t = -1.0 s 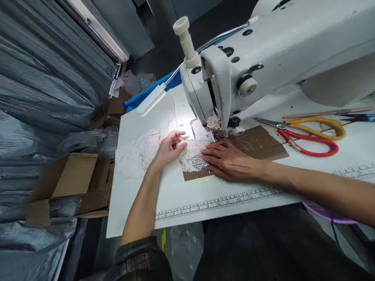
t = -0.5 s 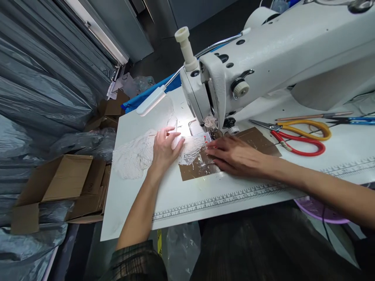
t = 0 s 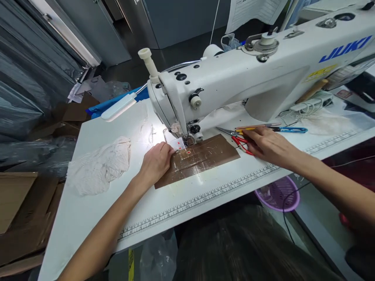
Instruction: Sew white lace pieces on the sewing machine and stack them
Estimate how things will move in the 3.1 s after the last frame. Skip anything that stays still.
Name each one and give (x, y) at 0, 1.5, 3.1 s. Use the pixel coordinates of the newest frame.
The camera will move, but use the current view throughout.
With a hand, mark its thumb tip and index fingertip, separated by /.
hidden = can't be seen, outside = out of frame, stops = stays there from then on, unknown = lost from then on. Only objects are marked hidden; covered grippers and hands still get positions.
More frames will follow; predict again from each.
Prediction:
red and yellow handled scissors: (241, 138) (230, 188) (232, 166)
white triangular lace piece: (175, 145) (190, 208) (187, 208)
left hand: (172, 150)/(170, 156) (201, 231)/(202, 224) (177, 186)/(174, 177)
right hand: (249, 144)/(241, 133) (211, 179)/(227, 192) (220, 172)/(222, 168)

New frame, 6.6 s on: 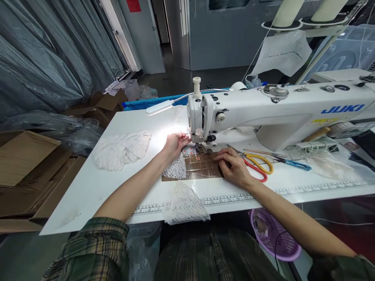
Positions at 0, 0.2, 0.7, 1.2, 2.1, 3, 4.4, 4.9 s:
white triangular lace piece: (185, 205) (185, 205) (185, 205) (185, 205) (185, 205) (185, 205) (185, 190) (185, 168)
white triangular lace piece: (176, 166) (176, 166) (176, 166) (176, 166) (189, 151) (188, 148) (185, 140) (185, 140)
right hand: (221, 162)/(214, 163) (221, 163)/(214, 163) (220, 164)/(213, 165) (220, 164)/(212, 165) (204, 164)/(194, 159) (203, 162)/(198, 158) unknown

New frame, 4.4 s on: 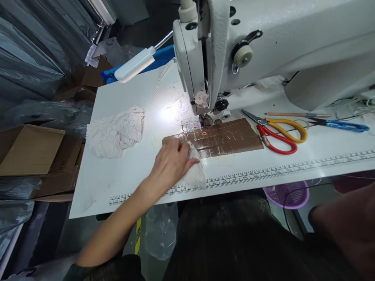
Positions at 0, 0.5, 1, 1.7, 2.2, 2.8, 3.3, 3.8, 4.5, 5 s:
white triangular lace piece: (192, 170) (188, 148) (186, 155) (186, 154) (186, 154) (186, 154) (186, 155) (187, 155) (191, 152) (190, 156)
left hand: (197, 160)/(188, 151) (201, 150)/(197, 140) (189, 145)/(198, 144) (196, 142)/(189, 128) (196, 143)/(191, 129) stops

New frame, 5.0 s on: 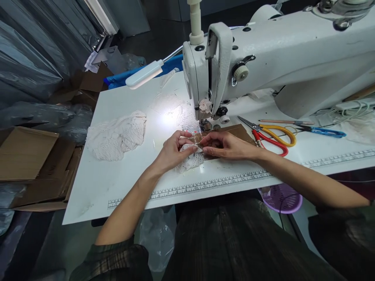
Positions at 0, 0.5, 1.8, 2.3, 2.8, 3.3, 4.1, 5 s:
right hand: (202, 151)/(201, 148) (196, 145)/(201, 149) (203, 139)/(207, 147) (203, 150)/(201, 153) (205, 150)/(205, 152) (203, 143)/(203, 147) (202, 147)/(206, 149) (205, 145)/(208, 147)

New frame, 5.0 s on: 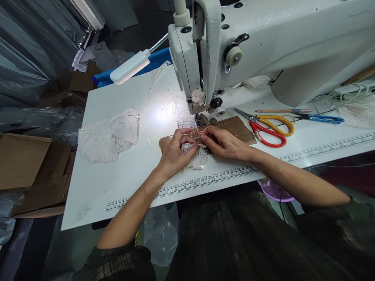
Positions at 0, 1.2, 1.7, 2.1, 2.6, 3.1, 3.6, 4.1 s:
white triangular lace piece: (195, 155) (195, 156) (194, 155) (194, 155) (192, 153) (181, 150) (184, 147) hidden
right hand: (202, 140)/(204, 142) (201, 144)/(204, 144) (200, 144)/(199, 143) (201, 145)/(201, 146) (203, 136)/(205, 136) (195, 156)/(194, 157) (205, 151)/(200, 152) (213, 146)/(204, 138)

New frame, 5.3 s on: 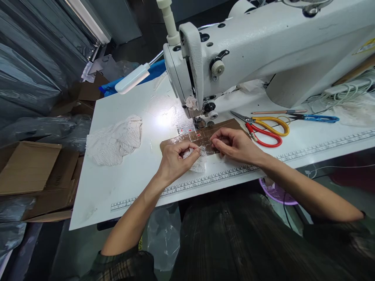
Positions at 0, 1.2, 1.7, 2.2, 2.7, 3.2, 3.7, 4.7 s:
right hand: (212, 144)/(212, 145) (203, 153)/(203, 153) (205, 154)/(205, 153) (203, 152)/(204, 153) (206, 148)/(208, 149) (206, 151)/(208, 151) (208, 142)/(212, 145) (206, 149)/(209, 150)

